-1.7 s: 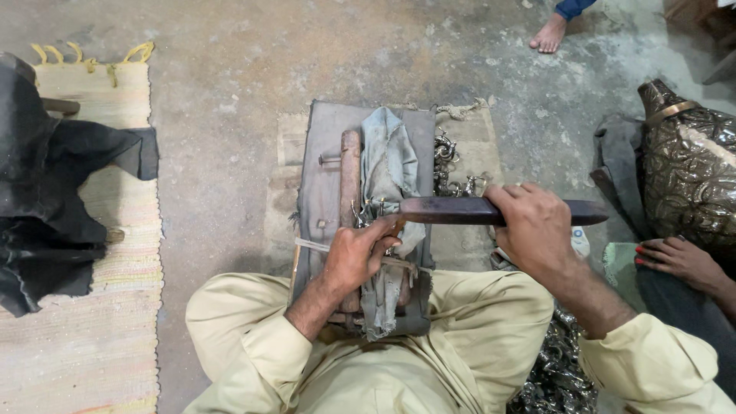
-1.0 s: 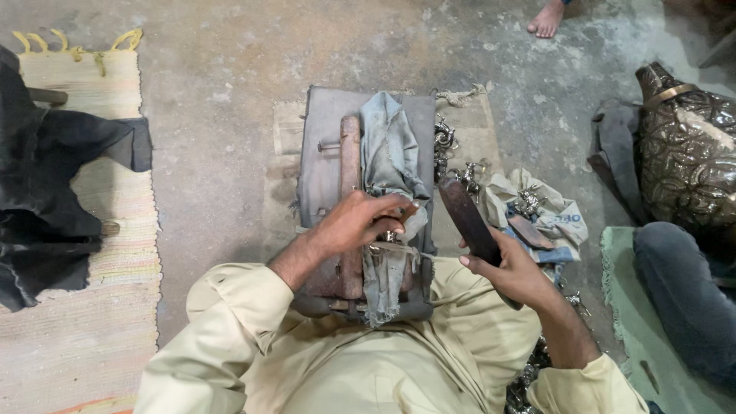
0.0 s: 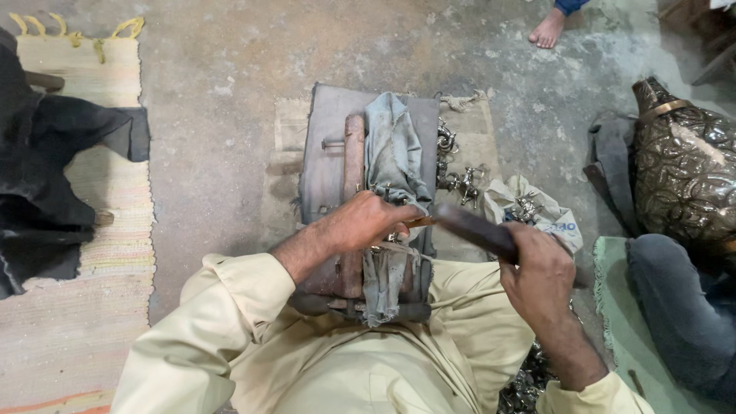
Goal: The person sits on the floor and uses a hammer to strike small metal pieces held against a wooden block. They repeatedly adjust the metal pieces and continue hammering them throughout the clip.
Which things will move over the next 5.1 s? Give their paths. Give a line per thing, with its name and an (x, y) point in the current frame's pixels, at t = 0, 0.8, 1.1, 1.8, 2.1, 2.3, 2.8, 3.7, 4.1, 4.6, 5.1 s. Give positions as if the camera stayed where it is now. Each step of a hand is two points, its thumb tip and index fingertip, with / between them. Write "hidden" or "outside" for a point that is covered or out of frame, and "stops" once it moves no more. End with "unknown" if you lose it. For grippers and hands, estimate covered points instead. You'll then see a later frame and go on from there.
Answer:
dark wooden mallet stick: (506, 244) (509, 242) (505, 248) (497, 271) (483, 277) (482, 280) (470, 271) (486, 217) (486, 217) (497, 213) (498, 233)
small brown chisel: (412, 223) (411, 223) (413, 227) (413, 232) (412, 236) (410, 235) (388, 192) (394, 205) (394, 210) (400, 214) (398, 219)
left hand: (398, 233)/(420, 212) (393, 236)/(415, 217) (391, 234)/(418, 219) (396, 233)/(425, 228) (392, 232)/(418, 229) (394, 238)/(420, 233) (389, 206)/(393, 181) (395, 219)/(395, 199) (392, 224)/(396, 204) (391, 225)/(402, 204) (373, 228)/(404, 209)
right hand: (501, 253)/(508, 225) (502, 255)/(508, 225) (499, 260)/(509, 229) (482, 273)/(494, 252) (479, 283)/(491, 265) (481, 285)/(492, 270) (455, 285)/(465, 269) (481, 221)/(482, 198) (483, 223)/(485, 199) (483, 223)/(494, 203) (494, 240)/(496, 216)

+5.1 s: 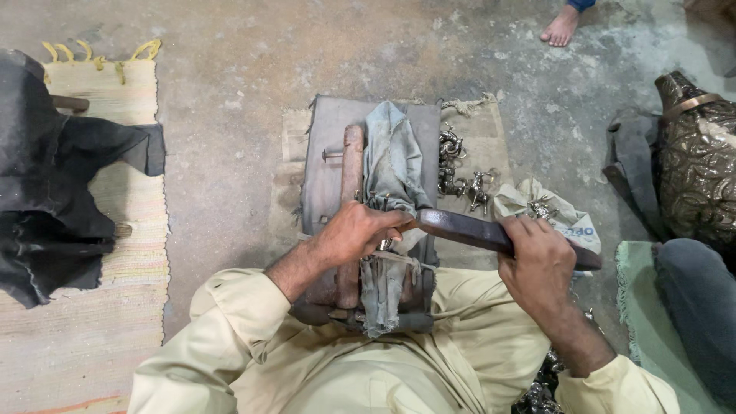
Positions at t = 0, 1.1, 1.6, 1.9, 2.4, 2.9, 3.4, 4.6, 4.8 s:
dark wooden mallet stick: (507, 239) (508, 245) (486, 251) (487, 244) (502, 232) (504, 239) (511, 235) (504, 249) (500, 251)
small brown chisel: (404, 227) (396, 213) (403, 232) (406, 225) (406, 225) (404, 228) (408, 229) (413, 226) (385, 205)
left hand: (379, 235)/(409, 217) (397, 227)/(402, 202) (391, 243)/(402, 225) (398, 238)/(405, 217) (393, 236)/(407, 213) (388, 236)/(407, 215) (390, 240)/(410, 219) (397, 240)/(413, 221) (388, 216)/(390, 191)
right hand: (504, 247)/(505, 222) (497, 253)/(496, 224) (470, 258)/(478, 238) (474, 251)/(484, 231) (497, 242)/(498, 216) (501, 244)/(502, 219) (499, 241)/(512, 221) (498, 260)/(507, 233) (496, 270)/(508, 247)

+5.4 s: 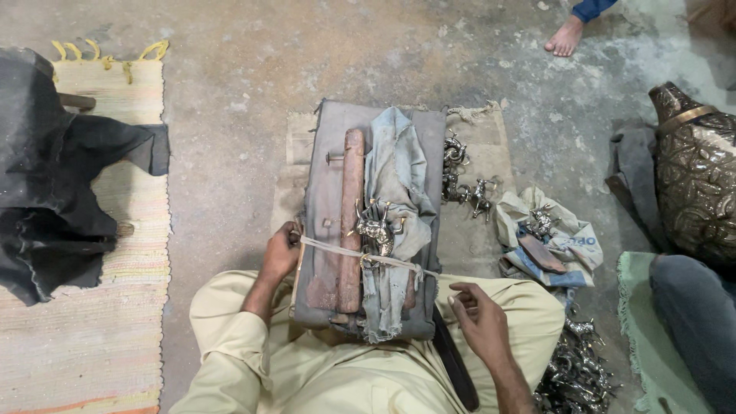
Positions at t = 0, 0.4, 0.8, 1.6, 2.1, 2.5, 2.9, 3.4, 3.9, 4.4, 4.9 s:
dark wooden mallet stick: (452, 359) (452, 359) (452, 359) (485, 238) (498, 222) (501, 212) (500, 218) (506, 218) (488, 223) (498, 213) (497, 220)
small brown chisel: (292, 238) (275, 212) (331, 210) (394, 212) (397, 213) (396, 214) (396, 217) (398, 220) (378, 208) (390, 210) (387, 214)
left hand: (308, 235)/(302, 217) (289, 216)/(283, 208) (338, 228)/(338, 208) (390, 225)/(395, 204) (390, 227)/(393, 207) (390, 227)/(395, 208) (390, 229)/(393, 211) (388, 233)/(397, 215) (386, 225)/(384, 196) (390, 224)/(387, 204) (388, 228)/(385, 211)
right hand: (451, 302)/(455, 289) (424, 267)/(426, 262) (440, 308)/(443, 287) (462, 252)/(473, 242) (491, 224)/(491, 201) (493, 220)/(498, 197) (497, 222)/(496, 199) (504, 224)/(499, 202) (476, 242)/(489, 224) (488, 221)/(488, 198) (486, 228)/(484, 204)

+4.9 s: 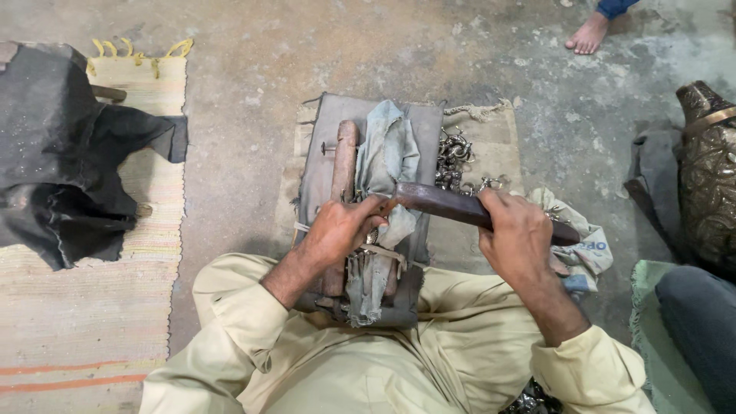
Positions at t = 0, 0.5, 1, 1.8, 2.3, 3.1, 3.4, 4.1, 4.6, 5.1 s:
dark wooden mallet stick: (486, 214) (489, 219) (493, 239) (473, 225) (495, 209) (510, 196) (505, 196) (500, 214) (489, 212) (499, 237)
small brown chisel: (384, 207) (381, 217) (389, 225) (348, 211) (354, 224) (346, 222) (352, 224) (367, 228) (365, 225) (262, 218)
left hand: (384, 221)/(382, 203) (378, 228)/(385, 207) (370, 231)/(387, 216) (364, 217)/(353, 207) (364, 225)/(359, 212) (355, 224)/(345, 212) (358, 234)/(353, 216) (355, 228)/(357, 214) (367, 228)/(358, 212) (283, 222)/(271, 217)
right hand: (484, 225)/(481, 200) (480, 228)/(485, 206) (482, 237)/(489, 221) (455, 235)/(466, 214) (477, 205)/(454, 178) (465, 183)/(446, 174) (464, 180)/(449, 174) (475, 193)/(463, 175) (474, 191)/(460, 172) (479, 246)/(482, 231)

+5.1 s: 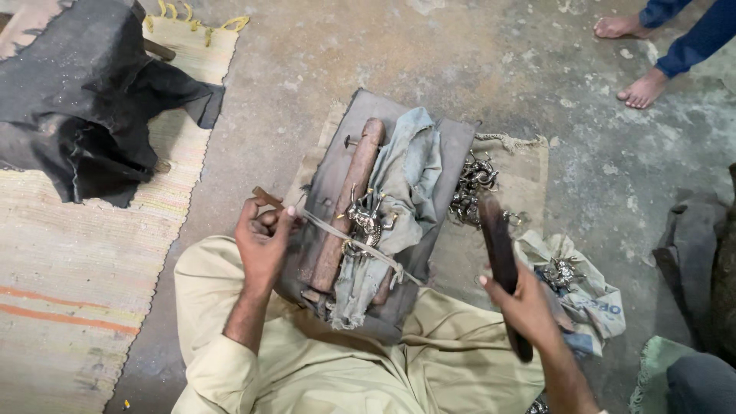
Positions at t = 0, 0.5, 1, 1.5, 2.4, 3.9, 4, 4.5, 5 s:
dark wooden mallet stick: (504, 274) (401, 361) stops
small brown chisel: (270, 200) (281, 180) (291, 162) (331, 179) (391, 218) (298, 200) (295, 215) stops
small shiny metal animal figurine: (365, 222) (365, 222) (365, 222) (365, 222) (365, 246) (373, 245) (374, 245) (375, 253) (377, 254)
thin pale strap: (350, 239) (356, 244) (344, 222) (362, 212) (328, 187) (346, 203) (345, 206) (354, 215) (349, 214)
left hand: (289, 209)/(279, 202) (337, 214)/(335, 195) (308, 146)/(311, 154) (337, 191)/(343, 180) (399, 232)/(397, 211) (314, 203)/(308, 200) (307, 218)/(307, 213) (347, 220)/(352, 205) (309, 223)/(318, 216)
right hand: (481, 280)/(488, 265) (410, 294)/(414, 283) (391, 279)/(402, 270) (394, 275)/(413, 225) (375, 280)/(411, 222) (380, 272)/(398, 224) (384, 270)/(400, 225) (388, 273)/(402, 234) (387, 276)/(402, 235)

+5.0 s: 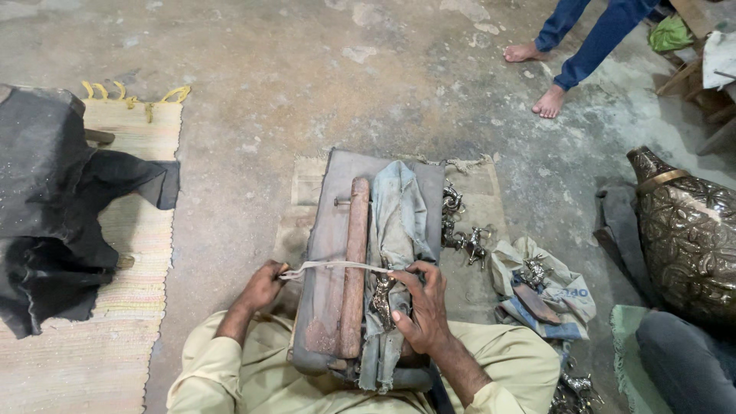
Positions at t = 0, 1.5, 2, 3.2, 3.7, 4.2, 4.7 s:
dark wooden mallet stick: (440, 396) (440, 396) (440, 396) (440, 396) (434, 390) (478, 330) (482, 280)
small brown chisel: (282, 271) (273, 273) (363, 323) (347, 271) (332, 267) (357, 284) (363, 291)
thin pale strap: (342, 263) (350, 270) (365, 270) stops
left hand: (293, 277)/(301, 268) (294, 264)/(291, 259) (376, 329)/(371, 310) (346, 278)/(351, 263) (348, 280)/(340, 266) (368, 296)/(360, 278) (364, 301)/(362, 286)
right hand: (393, 315)/(396, 271) (402, 307)/(400, 277) (395, 304)/(389, 292) (409, 314)/(413, 302) (416, 374)/(427, 341) (463, 329)/(454, 324) (451, 286)/(449, 258)

